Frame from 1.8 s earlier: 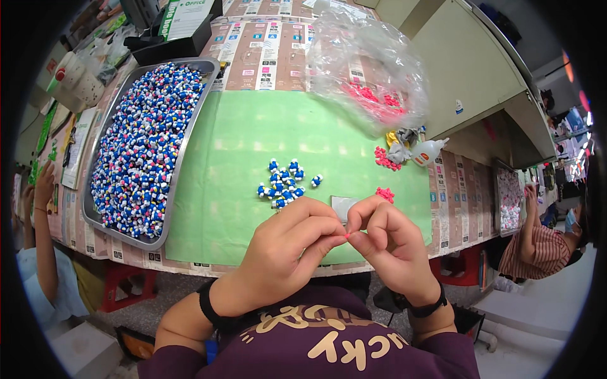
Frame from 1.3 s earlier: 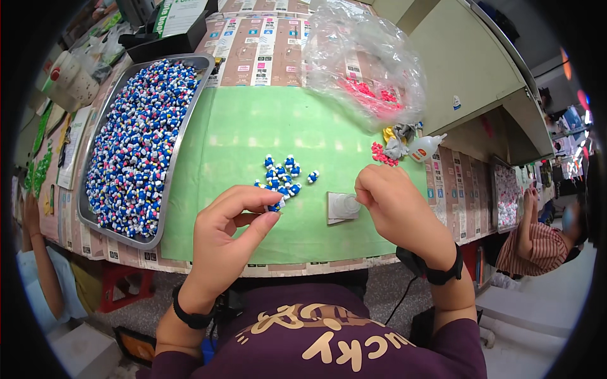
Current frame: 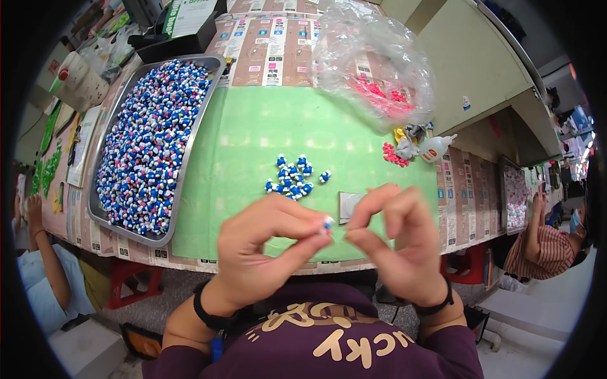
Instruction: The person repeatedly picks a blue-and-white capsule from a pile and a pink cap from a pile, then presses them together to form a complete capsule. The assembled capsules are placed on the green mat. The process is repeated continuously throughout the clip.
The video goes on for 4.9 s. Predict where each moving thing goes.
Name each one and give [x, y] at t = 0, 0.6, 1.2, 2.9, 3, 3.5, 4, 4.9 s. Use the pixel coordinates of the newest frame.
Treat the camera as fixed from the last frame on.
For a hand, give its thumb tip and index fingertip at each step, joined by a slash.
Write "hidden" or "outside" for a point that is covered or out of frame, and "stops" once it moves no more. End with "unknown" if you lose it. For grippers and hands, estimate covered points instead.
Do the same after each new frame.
blue-and-white capsule figure: [270, 186] [270, 186] [268, 186] hidden hidden [312, 205] [343, 209] hidden
small pink cap: hidden hidden hidden [370, 231] [369, 230] [361, 223] [353, 216] hidden
left hand: [307, 230]/[303, 222] [266, 198]/[266, 176] [263, 191]/[268, 184] [345, 240]/[356, 228] [334, 225]/[343, 208] [303, 218]/[308, 194] [337, 225]/[338, 199] [199, 177]/[194, 164]
right hand: [356, 226]/[390, 230] [416, 189]/[417, 187] [413, 197]/[418, 194] [376, 237]/[394, 238] [393, 210]/[395, 207] [386, 198]/[375, 196] [363, 218]/[386, 224] [423, 191]/[429, 189]

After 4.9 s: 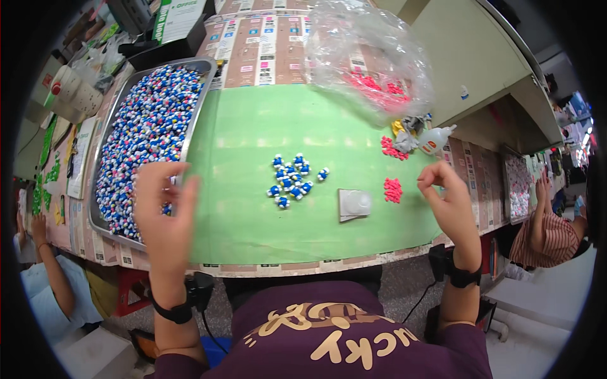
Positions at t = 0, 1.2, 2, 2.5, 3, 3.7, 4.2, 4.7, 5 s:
blue-and-white capsule figure: [273, 191] [336, 233] [317, 220] [305, 214] [329, 212] hidden hidden hidden hidden
small pink cap: hidden [357, 236] hidden hidden [339, 217] hidden hidden hidden hidden
left hand: [194, 183]/[188, 170] [343, 239]/[349, 238] [319, 229]/[325, 213] [303, 221]/[307, 202] [323, 227]/[324, 199] [260, 218]/[254, 208] [245, 196]/[242, 183] [280, 217]/[283, 209] [301, 225]/[307, 217]
right hand: [422, 184]/[428, 181] [374, 245]/[379, 241] [389, 197]/[386, 195] [386, 193]/[375, 191] [350, 219]/[370, 221] [369, 215]/[406, 194] [415, 191]/[422, 191] [404, 204]/[407, 200] [400, 215]/[406, 210]

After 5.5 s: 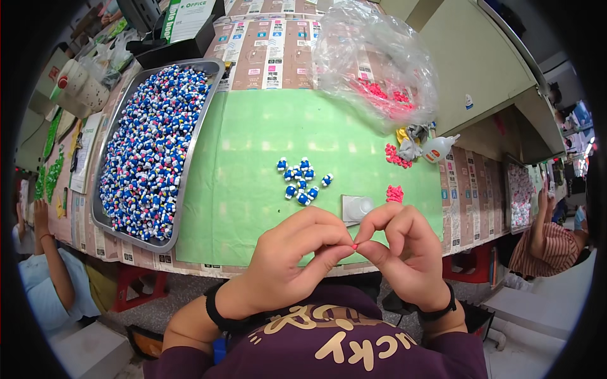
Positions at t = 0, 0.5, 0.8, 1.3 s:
blue-and-white capsule figure: hidden hidden [288, 204] [336, 212]
small pink cap: [355, 246] [351, 237] [349, 231] [345, 219]
left hand: [345, 250]/[348, 242] [319, 222]/[327, 205] [288, 216]/[290, 193] [334, 231]/[326, 206]
right hand: [362, 248]/[386, 249] [385, 201]/[391, 199] [381, 196]/[379, 195] [355, 219]/[381, 221]

